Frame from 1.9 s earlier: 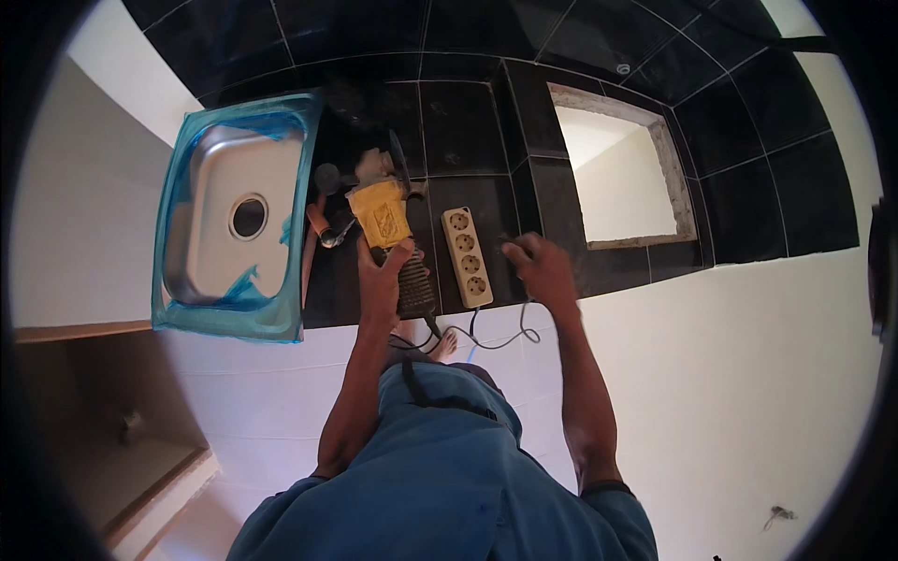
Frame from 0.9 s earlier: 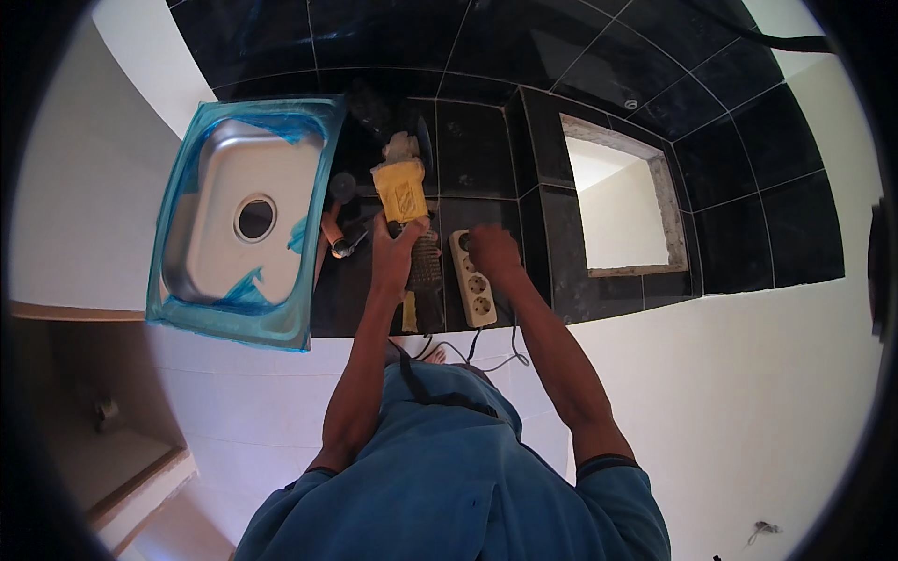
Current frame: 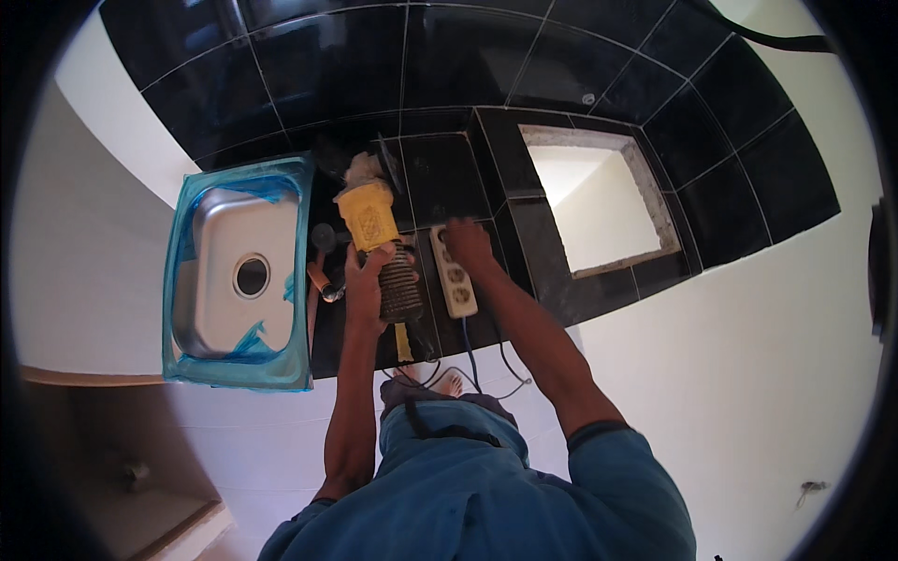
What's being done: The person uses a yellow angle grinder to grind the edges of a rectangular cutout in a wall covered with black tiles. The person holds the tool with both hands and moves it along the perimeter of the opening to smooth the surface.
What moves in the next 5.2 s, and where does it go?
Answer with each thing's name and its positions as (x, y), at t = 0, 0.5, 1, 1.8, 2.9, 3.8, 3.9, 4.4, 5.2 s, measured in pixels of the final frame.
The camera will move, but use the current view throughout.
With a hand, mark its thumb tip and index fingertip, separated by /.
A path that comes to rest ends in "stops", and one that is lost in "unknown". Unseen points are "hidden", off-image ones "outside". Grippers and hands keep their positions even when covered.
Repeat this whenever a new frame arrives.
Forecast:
yellow angle grinder: (372, 224) (358, 249) (408, 250) (692, 290) (677, 288) (593, 260) (597, 258) (602, 234) (615, 252)
cream four-socket power strip: (453, 271) (436, 260) (443, 260) (437, 262) (388, 245) (396, 251) stops
black power plug: (445, 236) (428, 226) (429, 216) stops
yellow-handled claw hammer: (401, 337) (401, 337) (401, 337) (401, 337) (368, 271) (368, 286) stops
left hand: (388, 247)/(383, 235) (372, 271)/(370, 254) (430, 273)/(411, 253) (497, 331)/(492, 303) (392, 299)/(401, 280) (514, 313)/(511, 305) (543, 311)/(553, 316) (568, 299)/(566, 313) (574, 270)/(564, 282)
right hand: (447, 243)/(450, 233) (420, 244)/(438, 216) (427, 340)/(443, 290) (673, 356)/(661, 295) (700, 331)/(652, 298) (588, 295)/(573, 292) (586, 291)/(576, 288) (582, 256)/(587, 252) (608, 282)/(589, 274)

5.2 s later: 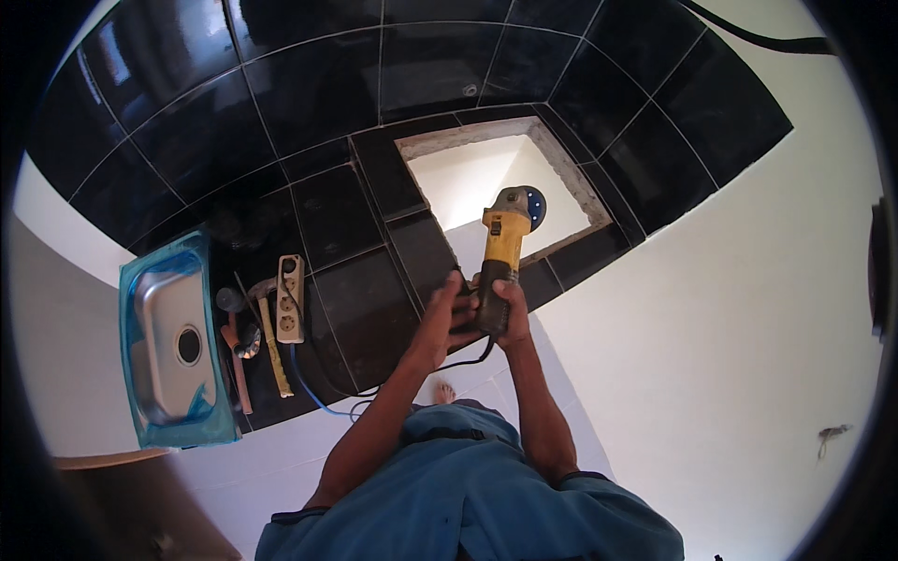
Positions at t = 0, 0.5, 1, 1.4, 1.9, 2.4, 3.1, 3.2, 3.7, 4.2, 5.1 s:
yellow angle grinder: (504, 247) (509, 239) (503, 225) (507, 228) (510, 232) (509, 232) (502, 222) (502, 223) (417, 194) (329, 200) (360, 171)
left hand: (456, 279)/(461, 291) (511, 298)/(501, 295) (515, 274)/(499, 269) (518, 281)/(492, 264) (522, 282)/(490, 262) (524, 283)/(490, 264) (512, 273)/(497, 264) (509, 277)/(500, 267) (360, 242)/(385, 258) (328, 211)/(343, 217) (354, 177)/(371, 186)
right hand: (499, 283)/(481, 277) (519, 257)/(490, 262) (514, 215)/(491, 231) (527, 219)/(500, 232) (531, 221)/(501, 235) (531, 220)/(501, 236) (523, 239)/(489, 248) (516, 251)/(477, 252) (408, 234)/(409, 226) (326, 241)/(355, 227) (349, 214)/(378, 195)

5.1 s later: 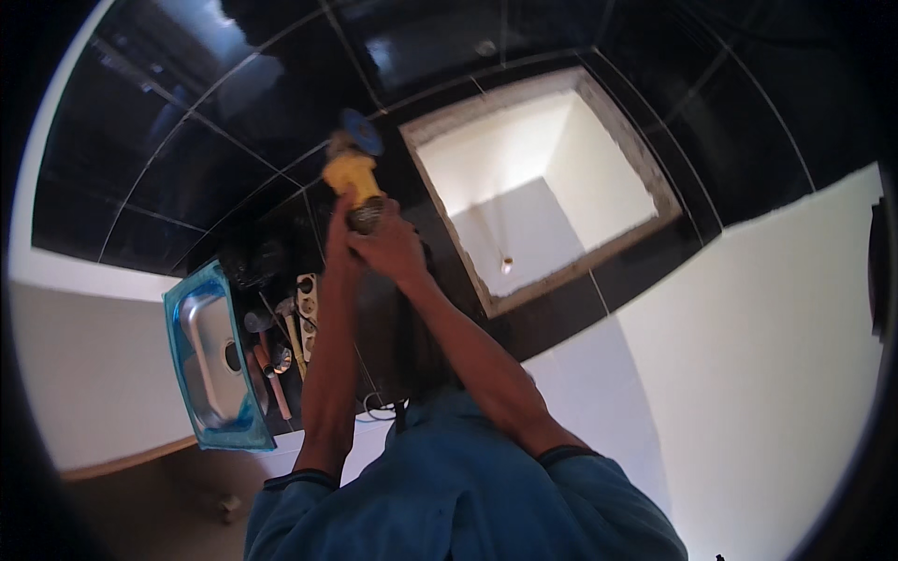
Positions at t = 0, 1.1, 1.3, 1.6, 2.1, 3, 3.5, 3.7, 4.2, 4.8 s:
yellow angle grinder: (355, 181) (366, 164) (368, 162) (371, 167) (373, 168) stops
left hand: (348, 191)/(374, 193) (364, 166)/(378, 168) (368, 164)/(380, 169) (371, 170)/(381, 173) (370, 176)/(383, 176) (377, 175)/(388, 176) (376, 173)/(388, 175) (375, 174)/(387, 177) stops
right hand: (347, 237)/(383, 203) (364, 209)/(394, 191) (368, 207)/(395, 188) (370, 214)/(396, 199) (372, 212)/(396, 199) (382, 207)/(395, 201) (374, 207)/(388, 204) (372, 207)/(389, 202) (375, 207)/(386, 206) (377, 212)/(386, 211)

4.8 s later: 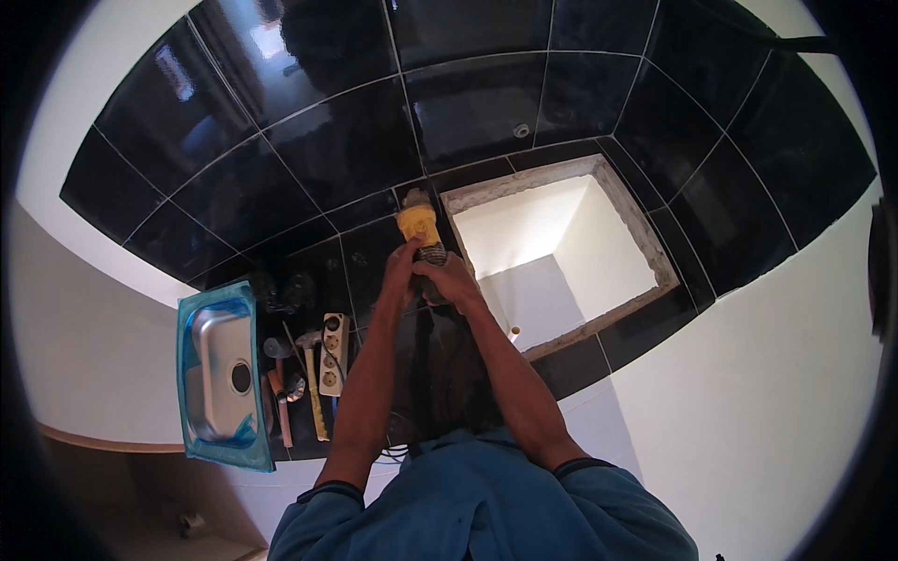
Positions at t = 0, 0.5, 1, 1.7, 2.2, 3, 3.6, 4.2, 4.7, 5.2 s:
yellow angle grinder: (420, 229) (423, 235) (424, 246) (431, 262) (436, 274) (444, 297) (448, 311) (456, 329) (460, 342) (465, 354)
left hand: (419, 236)/(427, 242) (422, 244)/(430, 247) (424, 255)/(431, 259) (429, 271)/(437, 273) (436, 285)/(442, 287) (445, 309)/(450, 309) (449, 323)/(455, 322) (455, 341)/(460, 337) (460, 355)/(463, 350) (466, 368)/(470, 364)
right hand: (415, 265)/(422, 266) (419, 274)/(427, 274) (421, 288)/(428, 287) (430, 304)/(436, 301) (434, 320)/(450, 311) (443, 345)/(461, 335) (447, 361)/(465, 350) (455, 379)/(474, 367) (460, 393)/(477, 380) (464, 405)/(483, 388)

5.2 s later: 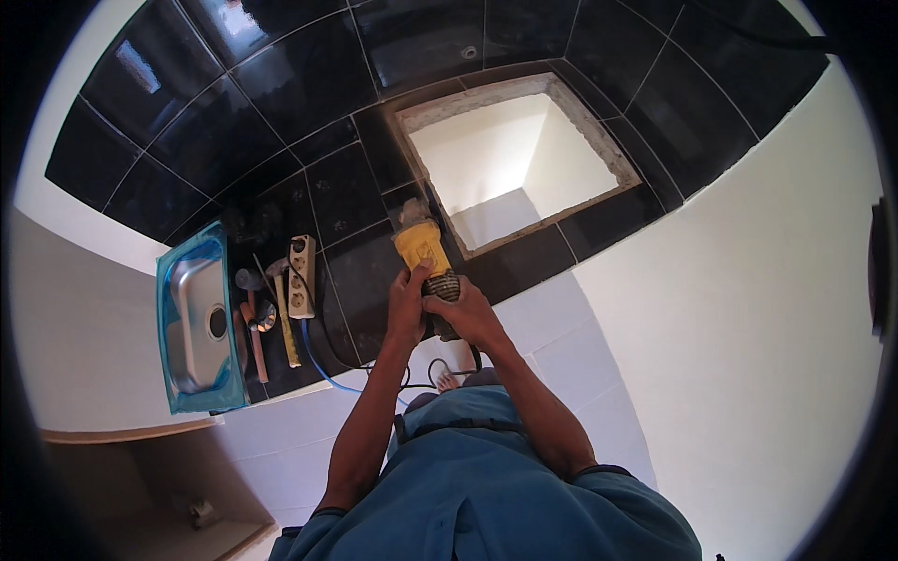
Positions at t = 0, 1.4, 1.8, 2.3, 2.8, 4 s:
yellow angle grinder: (424, 251) (436, 278) (439, 282) (435, 278) (360, 234) (374, 139)
left hand: (424, 261)/(431, 262) (436, 290)/(441, 289) (440, 293)/(444, 290) (434, 291)/(437, 285) (363, 242)/(376, 239) (370, 140)/(385, 146)
right hand: (427, 303)/(447, 290) (439, 331)/(452, 321) (442, 333)/(454, 324) (436, 334)/(452, 314) (366, 289)/(395, 249) (371, 170)/(382, 167)

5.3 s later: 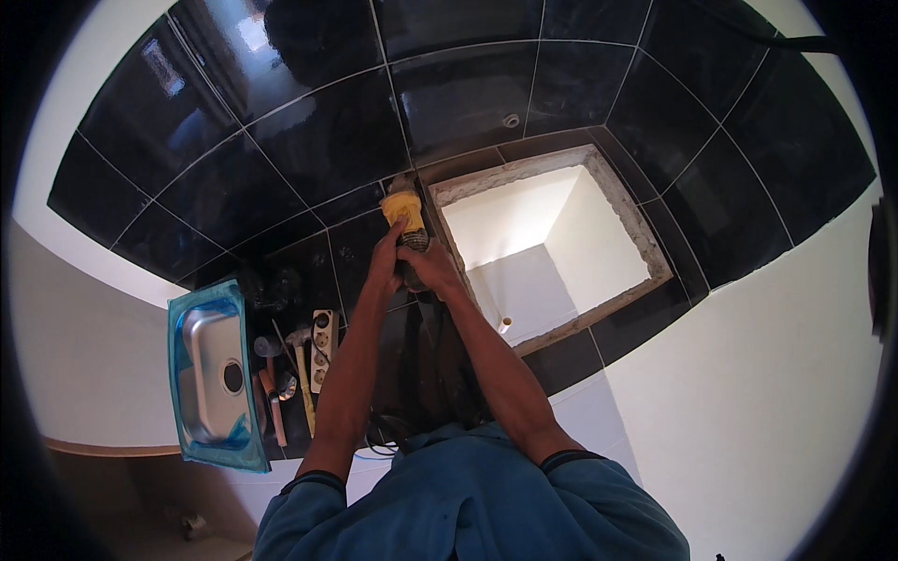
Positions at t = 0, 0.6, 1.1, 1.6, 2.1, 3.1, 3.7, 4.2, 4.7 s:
yellow angle grinder: (406, 215) (404, 215) (407, 219) (410, 227) (412, 234) (417, 250) (423, 263) (426, 274) (429, 286)
left hand: (399, 218)/(413, 223) (399, 217)/(413, 223) (403, 221)/(416, 227) (407, 228)/(420, 234) (409, 236)/(423, 242) (415, 254)/(429, 259) (420, 268)/(435, 272) (424, 281)/(439, 283) (428, 293)/(442, 294)
right hand: (397, 249)/(405, 248) (398, 249)/(406, 249) (402, 253)/(407, 255) (405, 262)/(411, 263) (409, 272)/(411, 273) (415, 291)/(418, 290) (422, 306)/(428, 303) (427, 317)/(436, 311) (429, 331)/(435, 327)

